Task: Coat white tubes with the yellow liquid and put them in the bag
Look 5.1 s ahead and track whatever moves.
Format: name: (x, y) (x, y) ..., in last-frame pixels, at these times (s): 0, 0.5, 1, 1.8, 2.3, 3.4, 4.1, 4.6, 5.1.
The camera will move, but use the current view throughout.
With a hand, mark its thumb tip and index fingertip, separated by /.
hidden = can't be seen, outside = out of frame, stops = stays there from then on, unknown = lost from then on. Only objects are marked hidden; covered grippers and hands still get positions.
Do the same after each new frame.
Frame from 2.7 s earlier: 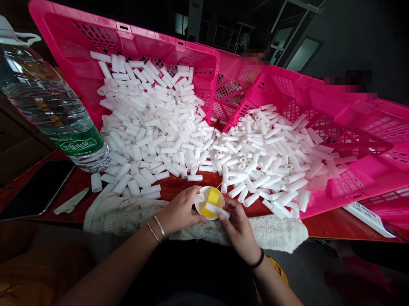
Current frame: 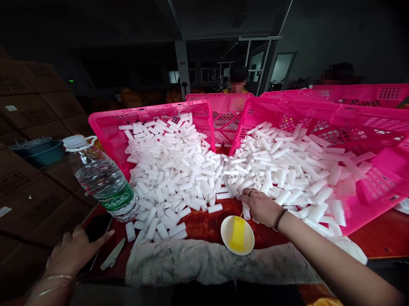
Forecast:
white plastic tube: (246, 210) (268, 193) (276, 238) (245, 222) (243, 227) (245, 239) outside hidden hidden
white tube cap: hidden hidden hidden (213, 235) (222, 231) (221, 229) outside hidden hidden
white plastic tube: hidden hidden hidden hidden hidden hidden hidden (285, 220) (244, 223)
white tube cap: hidden hidden hidden hidden hidden hidden hidden (188, 229) (207, 248)
left hand: (109, 229)/(87, 231) (171, 216)/(181, 218) (173, 213)/(177, 217) (218, 242)/(219, 235) (236, 255)/(226, 223) (231, 243)/(224, 224) outside/(274, 291) (191, 229)/(189, 227) (219, 250)/(218, 232)
right hand: (252, 205)/(238, 201) (264, 198)/(260, 194) (273, 237)/(268, 240) (255, 233)/(246, 216) (249, 231)/(245, 224) (257, 247)/(249, 238) (301, 281)/outside (289, 228)/(281, 226) (252, 230)/(244, 222)

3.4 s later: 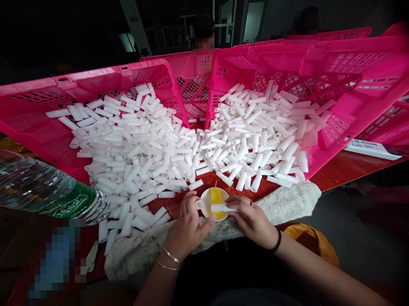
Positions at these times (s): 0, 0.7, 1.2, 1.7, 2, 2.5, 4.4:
white plastic tube: (222, 208) (270, 255) hidden hidden hidden hidden hidden
white tube cap: (199, 205) (257, 261) hidden hidden hidden hidden hidden
white plastic tube: hidden hidden (259, 180) (222, 194) (222, 196) (224, 203) (336, 257)
white tube cap: hidden hidden (169, 213) (192, 223) (192, 218) (202, 204) (329, 252)
left hand: (211, 215)/(203, 199) (256, 265)/(249, 247) (171, 213)/(169, 211) (199, 225)/(198, 208) (199, 218)/(200, 218) (219, 223)/(207, 201) (163, 209)/(159, 207)
right hand: (233, 212)/(226, 207) (271, 233)/(279, 254) (262, 187)/(256, 187) (230, 197)/(222, 192) (227, 198)/(224, 193) (229, 205)/(227, 204) (314, 217)/(319, 218)

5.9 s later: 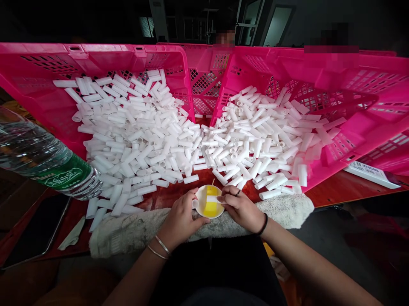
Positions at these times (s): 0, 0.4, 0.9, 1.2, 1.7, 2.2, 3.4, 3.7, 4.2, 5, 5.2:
white plastic tube: (216, 199) (216, 204) (216, 206) (220, 201) (224, 217) (309, 262) hidden hidden hidden hidden hidden
white tube cap: (195, 204) (196, 205) (196, 202) (195, 199) (214, 221) (301, 268) hidden hidden hidden hidden hidden
white plastic tube: hidden hidden hidden hidden hidden hidden (219, 194) (218, 194) (218, 201) (217, 207) (216, 209)
white tube cap: hidden hidden hidden hidden hidden (152, 188) (198, 198) (198, 199) stops
left hand: (207, 220)/(200, 196) (207, 220)/(200, 194) (208, 220)/(199, 196) (195, 204)/(197, 198) (221, 229)/(217, 235) (154, 190)/(154, 186) (208, 220)/(201, 198) stops
right hand: (222, 204)/(216, 202) (223, 209)/(218, 206) (224, 213)/(218, 210) (226, 205)/(223, 198) (225, 203)/(231, 221) (299, 226)/(308, 230) (227, 198)/(221, 198) (224, 196)/(220, 195) (222, 203)/(219, 202) (224, 208)/(221, 206) (226, 212)/(221, 209)

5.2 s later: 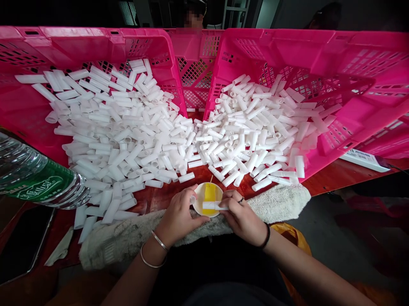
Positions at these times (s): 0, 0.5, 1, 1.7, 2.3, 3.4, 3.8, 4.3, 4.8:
white plastic tube: (214, 206) (216, 203) (218, 208) (238, 210) (234, 215) (330, 267) hidden hidden hidden
white tube cap: (192, 201) (192, 198) (206, 213) (192, 220) (217, 233) hidden hidden hidden hidden
white plastic tube: hidden hidden hidden hidden hidden (265, 185) (256, 180) (215, 189) (214, 192)
white tube cap: hidden hidden hidden hidden hidden hidden (158, 189) (175, 214) (181, 215)
left hand: (207, 219)/(199, 194) (204, 213)/(196, 196) (205, 220)/(208, 207) (199, 225)/(195, 210) (220, 239)/(219, 224) (159, 190)/(163, 185) (162, 191)/(164, 187) (179, 214)/(182, 209) (183, 217)/(185, 210)
right hand: (224, 210)/(219, 208) (227, 209)/(222, 206) (227, 208)/(224, 209) (263, 207)/(259, 215) (249, 220)/(249, 222) (318, 222)/(310, 223) (259, 182)/(250, 177) (222, 191)/(214, 185) (219, 195)/(213, 189)

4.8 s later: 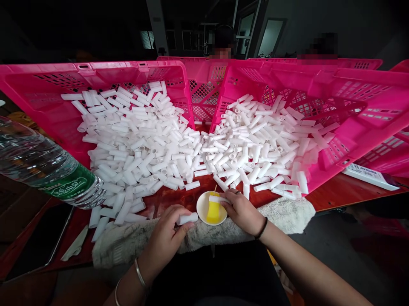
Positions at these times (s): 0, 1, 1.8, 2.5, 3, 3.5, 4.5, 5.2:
thin wooden stick: (216, 187) (216, 187) (216, 187) (216, 187) (216, 187) (216, 187) (219, 195) (218, 189)
white plastic tube: (219, 200) (218, 210) (219, 212) (219, 207) (237, 225) (309, 282) hidden hidden
white tube cap: (187, 219) (202, 208) (202, 209) (202, 205) (227, 230) (298, 273) hidden hidden
left hand: (189, 221)/(192, 215) (213, 227)/(204, 196) (215, 228)/(205, 195) (200, 211)/(203, 202) (229, 233)/(230, 236) (204, 225)/(196, 190) (208, 228)/(200, 189) (207, 228)/(200, 188)
right hand: (223, 203)/(218, 197) (226, 214)/(222, 212) (228, 216)/(223, 212) (228, 208)/(226, 205) (232, 208)/(240, 225) (306, 263)/(316, 267) (224, 192)/(222, 198) (220, 187)/(219, 191)

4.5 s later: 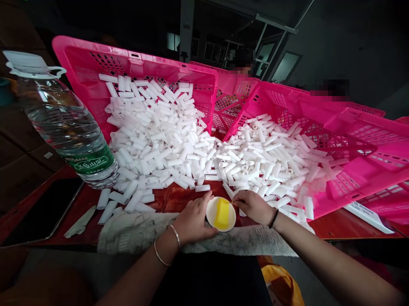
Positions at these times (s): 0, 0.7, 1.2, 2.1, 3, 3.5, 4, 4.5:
thin wooden stick: (230, 202) (229, 196) (241, 215) (229, 185) (227, 195) stops
white plastic tube: hidden hidden hidden hidden (246, 197) (226, 202) (228, 203) (228, 205)
white tube cap: hidden hidden hidden hidden (190, 190) (208, 207) stops
left hand: (217, 233)/(214, 192) (216, 232)/(214, 191) (215, 231)/(213, 191) (221, 234)/(212, 191) (189, 193)/(193, 186) (218, 234)/(213, 207) (219, 234)/(215, 202) (220, 235)/(214, 201)
right hand: (236, 200)/(232, 206) (232, 194)/(230, 198) (251, 214)/(249, 222) (230, 197)/(226, 199) (248, 204)/(248, 201) (234, 205)/(227, 198) (236, 207)/(229, 204) (237, 211)/(230, 206)

